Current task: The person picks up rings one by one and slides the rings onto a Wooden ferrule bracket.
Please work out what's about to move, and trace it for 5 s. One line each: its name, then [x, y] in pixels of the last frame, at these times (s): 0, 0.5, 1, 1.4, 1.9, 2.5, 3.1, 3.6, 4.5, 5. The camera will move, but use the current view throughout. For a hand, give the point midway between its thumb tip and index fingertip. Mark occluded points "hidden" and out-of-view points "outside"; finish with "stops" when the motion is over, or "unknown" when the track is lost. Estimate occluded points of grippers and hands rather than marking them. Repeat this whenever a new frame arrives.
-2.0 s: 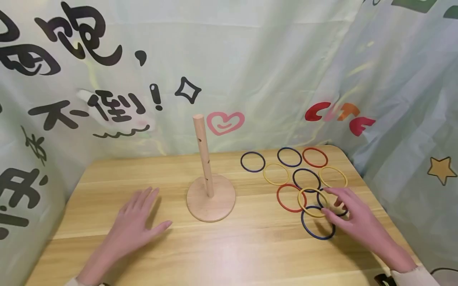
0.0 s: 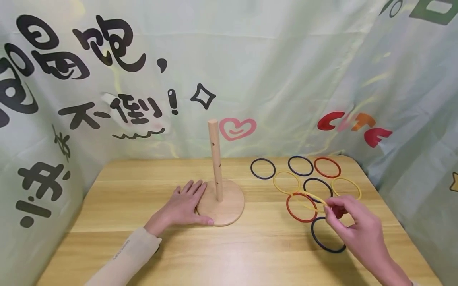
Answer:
yellow plastic ring: [309, 199] [281, 175] [231, 131] [217, 141] [217, 173] [221, 194] [222, 198] stops
right hand: [331, 207] [305, 171] [256, 125] [238, 135] [234, 167] [236, 189] [238, 193] [245, 194] [298, 203] [316, 222]

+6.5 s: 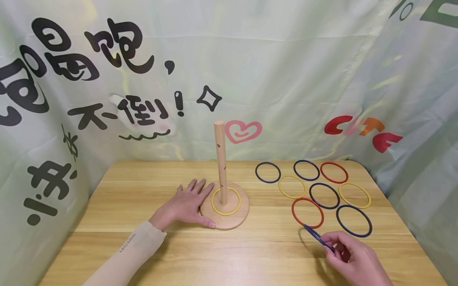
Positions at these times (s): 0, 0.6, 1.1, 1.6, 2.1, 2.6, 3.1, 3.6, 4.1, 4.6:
blue plastic ring: [320, 239] [287, 242] [263, 208] [245, 175] [235, 143] [223, 141] [228, 150] [224, 172] [225, 190] [226, 198]
right hand: [328, 250] [305, 234] [286, 201] [270, 169] [262, 139] [247, 136] [249, 147] [242, 170] [241, 187] [242, 195]

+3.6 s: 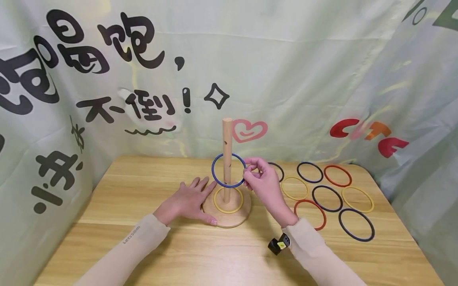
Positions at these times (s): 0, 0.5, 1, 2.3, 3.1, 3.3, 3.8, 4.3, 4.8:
blue plastic ring: [229, 170] [228, 188] [229, 196] stops
red plastic ring: [310, 214] [310, 214] [310, 214] [310, 214] [311, 213] [310, 213] [297, 216] [280, 220] [259, 208]
right hand: [247, 169] [245, 186] [245, 194] [280, 202] [312, 228] [310, 230] [300, 230] [284, 227] [266, 209]

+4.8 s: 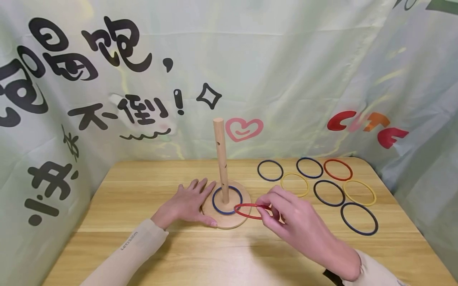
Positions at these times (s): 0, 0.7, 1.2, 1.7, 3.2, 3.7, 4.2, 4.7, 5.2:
red plastic ring: [253, 211] [226, 174] [219, 136] [221, 147] [226, 198] stops
right hand: [261, 210] [252, 164] [244, 129] [242, 143] [241, 193] [242, 194] [252, 191] [280, 191] [315, 200]

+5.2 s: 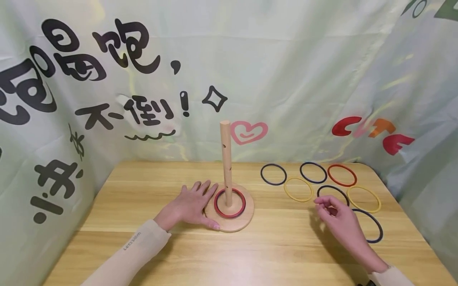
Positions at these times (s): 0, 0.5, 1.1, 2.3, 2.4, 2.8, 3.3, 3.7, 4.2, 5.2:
blue plastic ring: [364, 226] [363, 225] [363, 225] [308, 223] [302, 223] [271, 226] [244, 199] [231, 166] [225, 139] [225, 176]
right hand: [319, 205] [349, 217] [355, 229] [310, 233] [304, 230] [281, 217] [262, 186] [252, 153] [249, 131] [243, 171]

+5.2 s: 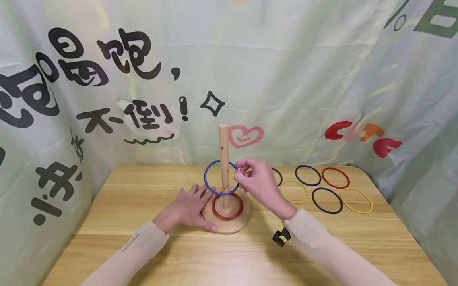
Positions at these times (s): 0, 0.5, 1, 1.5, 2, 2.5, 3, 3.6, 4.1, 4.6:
blue plastic ring: [223, 177] [224, 196] [226, 205] stops
yellow plastic ring: [293, 192] [293, 192] [293, 192] [293, 192] [293, 192] [293, 192] [293, 192] [294, 195] [282, 203] [263, 203]
right hand: [241, 173] [240, 191] [242, 198] [243, 200] [258, 197] [279, 196] [295, 199] [293, 208] [285, 209] [270, 208]

